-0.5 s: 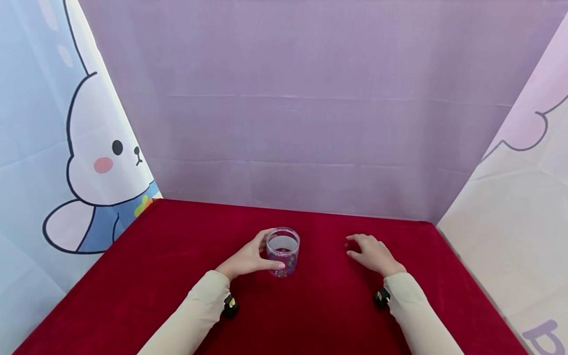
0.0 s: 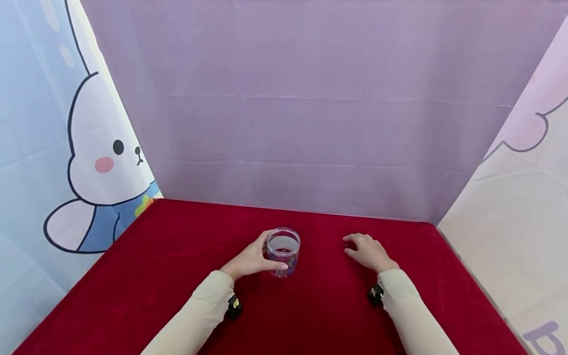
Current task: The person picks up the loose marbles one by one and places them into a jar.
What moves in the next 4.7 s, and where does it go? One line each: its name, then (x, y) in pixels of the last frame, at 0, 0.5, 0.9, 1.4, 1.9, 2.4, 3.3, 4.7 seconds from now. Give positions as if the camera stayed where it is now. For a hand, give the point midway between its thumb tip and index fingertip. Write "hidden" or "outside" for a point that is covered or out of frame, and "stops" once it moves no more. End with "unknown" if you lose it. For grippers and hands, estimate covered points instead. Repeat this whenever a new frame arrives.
small glass marble: (346, 246) (346, 246) (346, 247) (349, 247) (352, 243) (350, 239) (336, 235) (304, 236)
right hand: (343, 246) (343, 247) (345, 251) (348, 250) (351, 245) (348, 241) (334, 237) (302, 238)

